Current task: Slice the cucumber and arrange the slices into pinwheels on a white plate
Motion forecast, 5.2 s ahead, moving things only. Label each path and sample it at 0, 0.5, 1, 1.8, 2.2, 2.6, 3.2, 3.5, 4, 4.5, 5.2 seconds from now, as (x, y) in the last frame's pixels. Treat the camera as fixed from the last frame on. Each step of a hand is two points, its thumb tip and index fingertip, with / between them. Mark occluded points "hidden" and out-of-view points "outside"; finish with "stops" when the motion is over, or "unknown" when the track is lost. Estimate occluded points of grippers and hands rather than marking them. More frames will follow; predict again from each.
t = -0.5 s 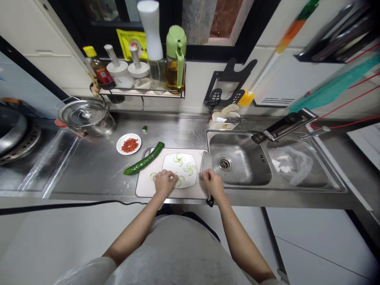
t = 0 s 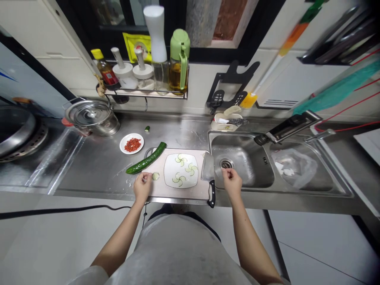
thin cucumber slice: (156, 175) (156, 175) (156, 174) (165, 171) (167, 168) (167, 166) (168, 165) (169, 165) (169, 168) (169, 169) (170, 171)
left hand: (150, 174)/(150, 175) (154, 177)/(152, 174) (154, 177)/(153, 175) (165, 171)/(163, 168) (169, 170)/(165, 164) (168, 170)/(166, 162) (166, 168)/(169, 161) (167, 167)/(169, 162) (167, 166)/(168, 162) (167, 166)/(168, 163) (154, 171)/(155, 168)
right hand: (223, 169)/(223, 173) (222, 169)/(222, 173) (217, 169)/(218, 173) (171, 171)/(170, 173) (173, 172)/(172, 174) (171, 170)/(170, 172) (170, 167)/(171, 169) (172, 168)/(172, 169) (172, 172)/(172, 171) (172, 171)/(172, 171) (189, 166)/(187, 164)

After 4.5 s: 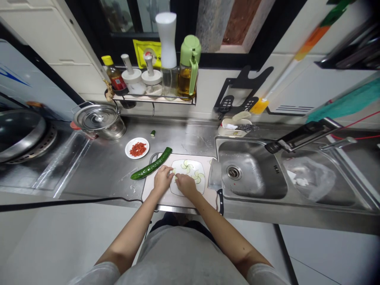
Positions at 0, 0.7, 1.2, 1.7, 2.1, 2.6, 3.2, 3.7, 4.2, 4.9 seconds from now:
thin cucumber slice: hidden (161, 181) (161, 181) (162, 182) (173, 184) (179, 185) (179, 189) (177, 190) (173, 177) (173, 174)
left hand: (173, 173)/(173, 169) (159, 178)/(160, 175) (155, 184)/(155, 180) (161, 182)/(160, 182) (173, 186)/(170, 183) (176, 183)/(177, 178) (180, 188)/(176, 175) (178, 191)/(175, 178) (173, 179)/(172, 174) (171, 176)/(172, 173)
right hand: (178, 179)/(177, 178) (196, 174)/(194, 172) (222, 179)/(221, 178) (210, 182)/(208, 181) (177, 186)/(176, 184) (181, 185)/(179, 187) (181, 190)/(181, 194) (179, 192)/(178, 196) (179, 178)/(177, 180) (177, 172)/(177, 175)

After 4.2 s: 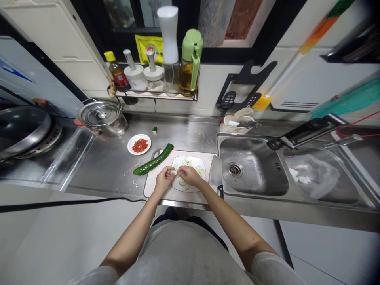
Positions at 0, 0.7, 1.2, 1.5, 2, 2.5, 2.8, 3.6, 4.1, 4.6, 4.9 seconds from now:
left hand: (174, 174)/(174, 169) (173, 172)/(174, 168) (174, 172)/(173, 167) (174, 172)/(173, 167) (174, 170)/(175, 169) (174, 170)/(174, 168) (174, 171)/(173, 169) (171, 172)/(171, 170) (175, 172)/(175, 171) (180, 183)/(181, 178) (179, 183)/(181, 177)
right hand: (180, 173)/(178, 175) (178, 168)/(178, 171) (179, 167)/(179, 170) (179, 168)/(179, 169) (178, 168)/(177, 168) (180, 166)/(178, 166) (177, 165)/(178, 165) (197, 165)/(195, 165) (220, 174)/(218, 173) (191, 172)/(188, 170) (179, 171)/(178, 170)

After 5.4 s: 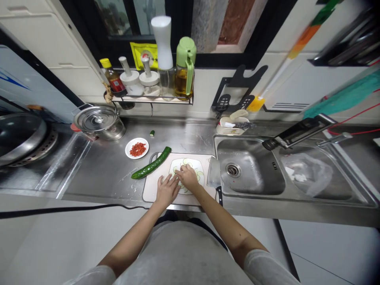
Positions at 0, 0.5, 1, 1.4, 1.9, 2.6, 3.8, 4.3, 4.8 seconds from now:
left hand: (179, 186)/(180, 180) (180, 186)/(181, 179) (179, 186)/(180, 180) (180, 185)/(180, 177) (158, 179)/(159, 175) (135, 170)/(136, 169) (132, 151)/(133, 150) (137, 149)/(134, 152) (137, 149)/(136, 150)
right hand: (177, 173)/(176, 172) (178, 173)/(177, 173) (183, 171)/(180, 171) (183, 175)/(180, 176) (219, 168)/(216, 164) (246, 184)/(246, 181) (242, 189)/(242, 186) (238, 187)/(239, 184) (237, 187)/(237, 185)

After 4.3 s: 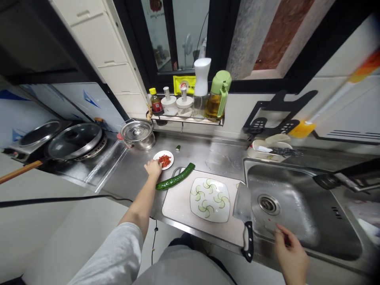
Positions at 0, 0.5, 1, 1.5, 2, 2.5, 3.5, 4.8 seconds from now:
small red chili piece: hidden hidden (160, 159) (181, 170) (210, 185) (218, 184) (211, 186) (211, 188)
left hand: (162, 162)/(159, 164) (162, 162)/(161, 163) (161, 158)/(161, 160) (178, 165)/(179, 167) (206, 184)/(206, 187) (202, 182)/(201, 181) (208, 185)/(208, 184) (192, 178)/(192, 177)
right hand: (276, 230)/(276, 227) (274, 230)/(273, 227) (276, 230)/(275, 228) (240, 202)/(237, 200) (211, 186)/(207, 186) (219, 183)/(217, 185) (211, 186)/(210, 187) (238, 189)/(236, 188)

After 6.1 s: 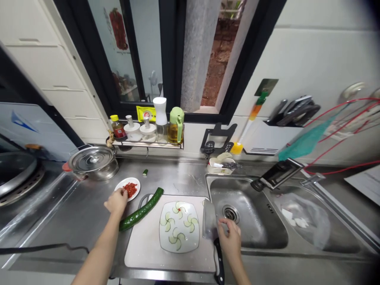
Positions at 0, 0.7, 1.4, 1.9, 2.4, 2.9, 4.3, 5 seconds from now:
small red chili piece: (124, 190) (178, 228) (186, 234) (194, 224) (189, 221) stops
left hand: (126, 191)/(125, 192) (178, 228)/(177, 229) (185, 235)/(187, 233) (181, 229)/(182, 225) (186, 218)/(186, 219) (187, 218)/(187, 220) (151, 206)/(150, 204) (122, 194)/(123, 192)
right hand: (219, 221)/(219, 222) (182, 229)/(179, 229) (189, 233)/(188, 238) (197, 223)/(197, 228) (192, 220)/(192, 222) (191, 220)/(191, 221) (214, 217)/(213, 217) (215, 221)/(216, 221)

